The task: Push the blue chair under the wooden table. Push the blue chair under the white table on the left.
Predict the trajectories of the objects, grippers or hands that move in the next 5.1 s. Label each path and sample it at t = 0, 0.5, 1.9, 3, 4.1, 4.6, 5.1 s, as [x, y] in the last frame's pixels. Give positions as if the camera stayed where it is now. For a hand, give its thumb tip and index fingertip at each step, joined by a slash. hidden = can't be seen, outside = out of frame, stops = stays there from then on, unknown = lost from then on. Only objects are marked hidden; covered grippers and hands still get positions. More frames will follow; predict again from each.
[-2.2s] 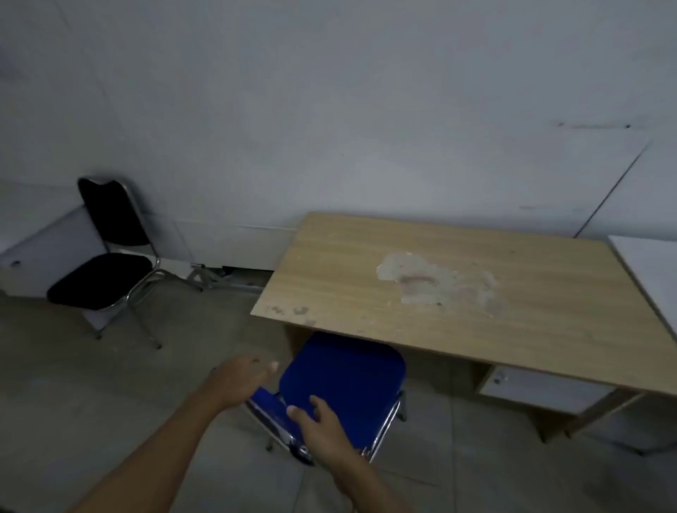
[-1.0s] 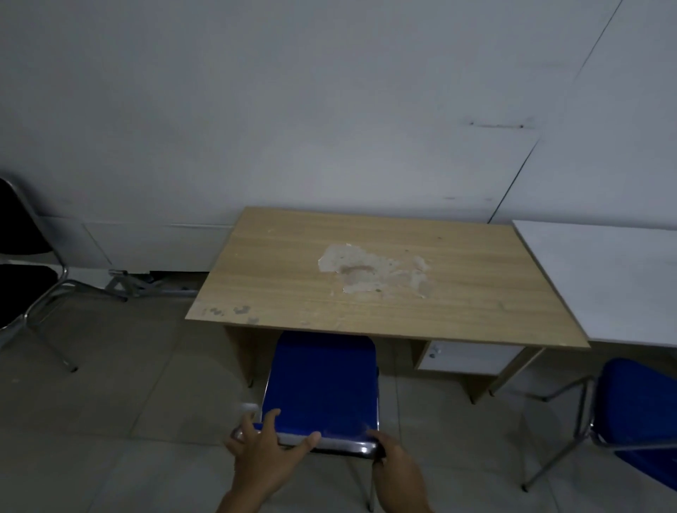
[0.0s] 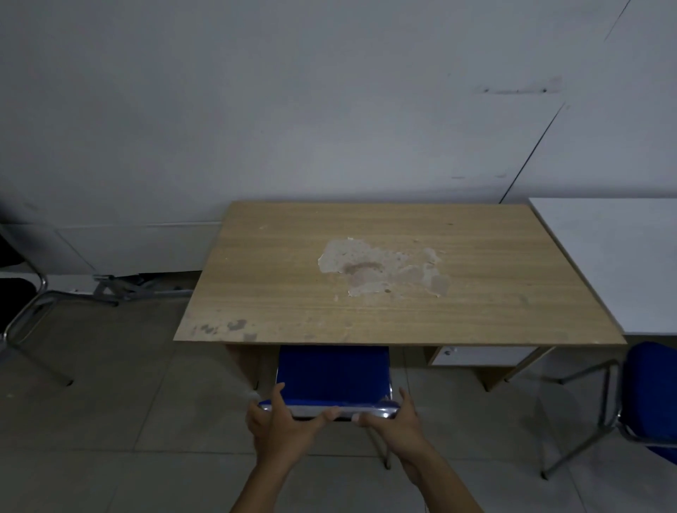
blue chair with chrome frame: [333, 386] [335, 354] [309, 353] stops
blue chair with chrome frame: [645, 402] [645, 402] [645, 402] outside outside outside outside
left hand: [338, 399]/[283, 383] [339, 347]/[291, 339] outside outside outside outside outside
right hand: [352, 414]/[399, 383] [352, 356]/[396, 338] outside outside outside outside outside

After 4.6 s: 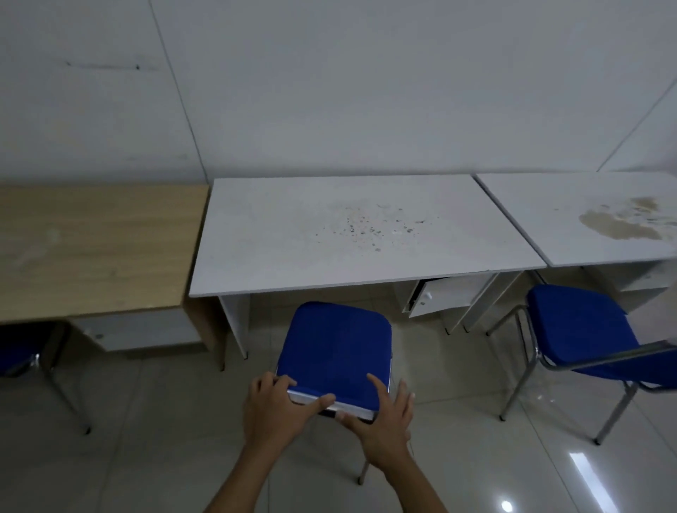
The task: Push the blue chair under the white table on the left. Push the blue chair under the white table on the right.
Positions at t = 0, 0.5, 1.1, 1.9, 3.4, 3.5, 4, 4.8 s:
blue chair with chrome frame: [336, 362] [365, 364] [361, 335] [344, 295] [299, 315] stops
left hand: [334, 396]/[297, 387] [386, 395]/[338, 399] [368, 365]/[315, 358] [347, 277]/[305, 281] [620, 284]/[568, 270] [670, 293]/[605, 279] outside outside
right hand: [335, 413]/[368, 373] [389, 406]/[403, 365] [378, 368]/[405, 343] [355, 282]/[379, 272] [632, 302]/[650, 289] outside outside outside

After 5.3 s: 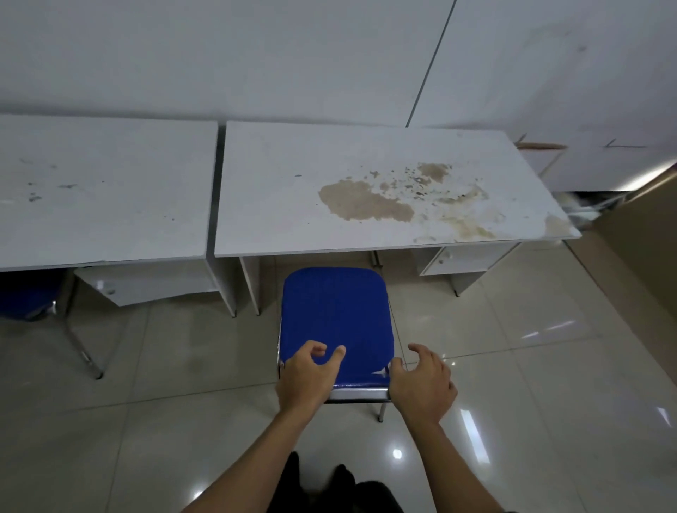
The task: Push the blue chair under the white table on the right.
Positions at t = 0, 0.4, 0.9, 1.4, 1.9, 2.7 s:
blue chair with chrome frame: [336, 333] [339, 326] [341, 323] [337, 320] [339, 315] [338, 284]
left hand: [343, 344]/[329, 349] [373, 345]/[347, 346] [402, 376]/[361, 339] [386, 364]/[346, 322] [393, 333]/[355, 304] [371, 248]/[332, 229]
right hand: [396, 360]/[409, 346] [401, 344]/[424, 334] [405, 363]/[419, 333] [384, 360]/[399, 331] [393, 335]/[407, 307] [376, 249]/[389, 235]

